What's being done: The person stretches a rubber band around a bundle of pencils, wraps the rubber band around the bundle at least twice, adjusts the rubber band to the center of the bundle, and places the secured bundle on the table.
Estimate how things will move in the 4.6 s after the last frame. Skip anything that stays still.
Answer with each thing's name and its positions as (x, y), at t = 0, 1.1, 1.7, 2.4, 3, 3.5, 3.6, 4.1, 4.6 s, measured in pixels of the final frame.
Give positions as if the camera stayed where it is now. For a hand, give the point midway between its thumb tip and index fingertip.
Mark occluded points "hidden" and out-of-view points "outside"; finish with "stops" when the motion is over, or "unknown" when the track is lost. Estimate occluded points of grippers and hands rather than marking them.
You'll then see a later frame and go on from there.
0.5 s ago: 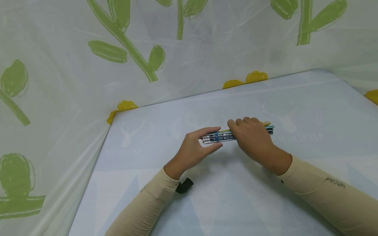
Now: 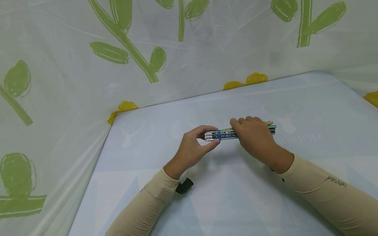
bundle of pencils: (240, 132) (237, 138) (237, 139) (237, 137) (238, 138) (238, 139) stops
blue rubber band: (219, 134) (221, 140) (222, 141) (223, 139) (223, 140) (224, 141) (224, 141) (226, 143) (226, 144)
left hand: (218, 136) (225, 141) (225, 141) (222, 141) (223, 142) (225, 143) (225, 143) stops
right hand: (236, 131) (233, 135) (233, 136) (234, 134) (234, 136) (233, 137) (233, 138) stops

